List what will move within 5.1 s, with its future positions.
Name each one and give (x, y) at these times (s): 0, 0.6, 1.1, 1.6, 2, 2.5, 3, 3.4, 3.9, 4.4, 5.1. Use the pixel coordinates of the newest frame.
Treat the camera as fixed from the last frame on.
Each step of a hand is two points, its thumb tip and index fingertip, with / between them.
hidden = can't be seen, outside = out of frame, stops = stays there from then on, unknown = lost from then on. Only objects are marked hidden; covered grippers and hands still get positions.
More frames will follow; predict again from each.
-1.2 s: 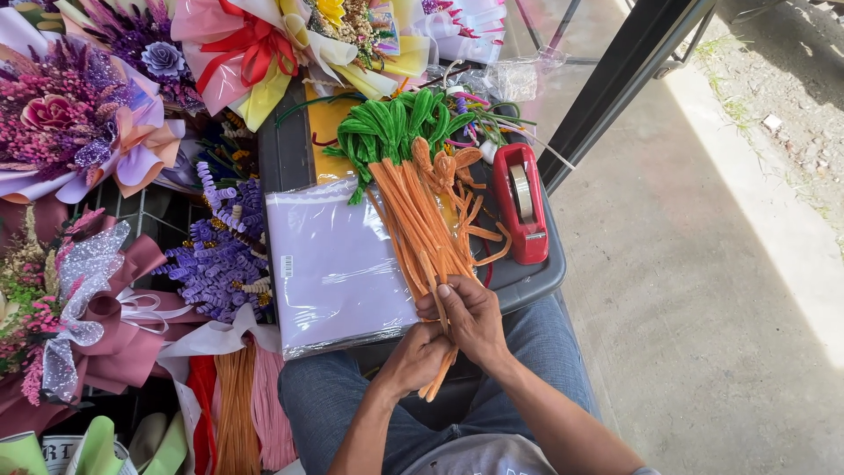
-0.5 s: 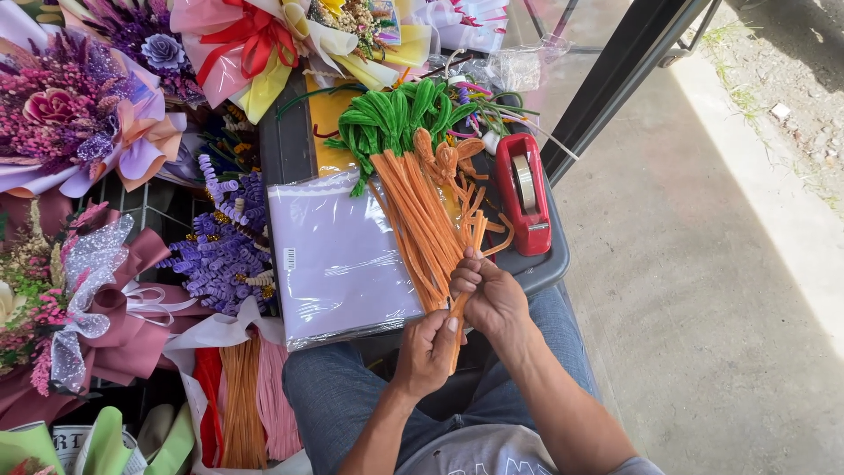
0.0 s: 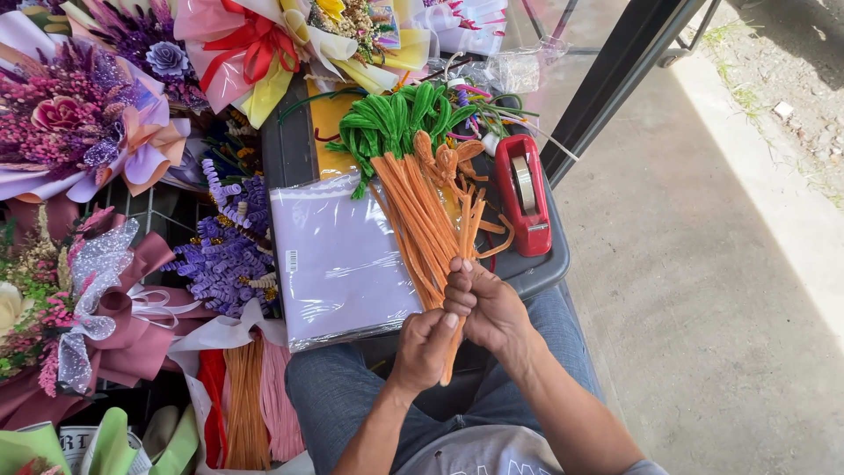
small bunch of orange pipe cleaners: (460, 284) (444, 255) (435, 280) (443, 281) (446, 284) (441, 285) (444, 287) (444, 290) (446, 298) (441, 288) (438, 295)
left hand: (451, 311)/(454, 342) (439, 294)/(447, 316) (441, 314)/(437, 336) (441, 309)/(442, 316) (443, 305)/(451, 316) (442, 315)/(442, 328) (448, 320)/(455, 338) (440, 327)/(437, 345) (444, 317)/(442, 352) (447, 314)/(452, 340) (435, 309)/(440, 339)
right hand: (463, 263)/(451, 263) (440, 280)/(431, 291) (450, 283)/(440, 291) (448, 281)/(442, 289) (448, 289)/(443, 294) (447, 298)/(444, 293) (450, 289)/(449, 292) (446, 299)/(447, 296) (446, 288)/(448, 290) (443, 285)/(445, 283) (439, 295)/(441, 288)

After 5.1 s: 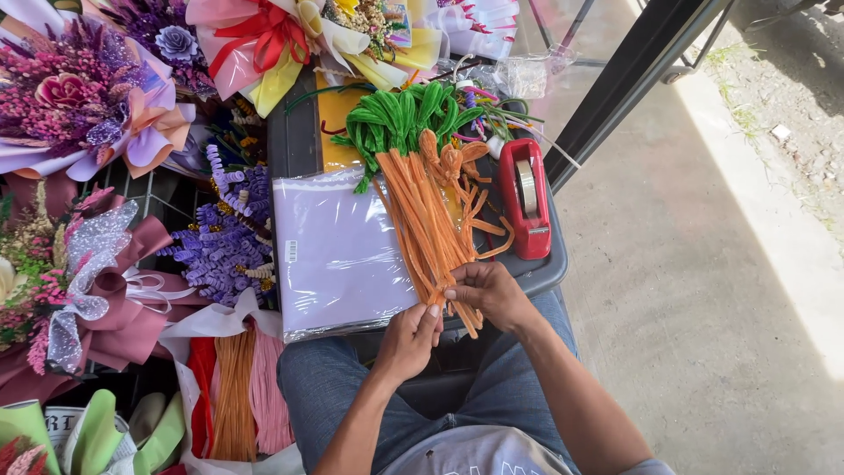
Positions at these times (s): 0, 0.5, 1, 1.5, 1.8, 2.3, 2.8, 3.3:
left hand: (434, 305)/(438, 335) (440, 304)/(437, 328) (438, 314)/(437, 344) (444, 318)/(442, 347) (439, 307)/(445, 334) (439, 307)/(436, 333) (442, 308)/(440, 330) (431, 301)/(428, 318)
right hand: (439, 291)/(442, 285) (441, 287)/(445, 284) (440, 287)/(444, 295) (441, 289)/(444, 303) (439, 283)/(439, 287) (441, 298)/(444, 294) (438, 290)/(443, 294) (434, 283)/(437, 287)

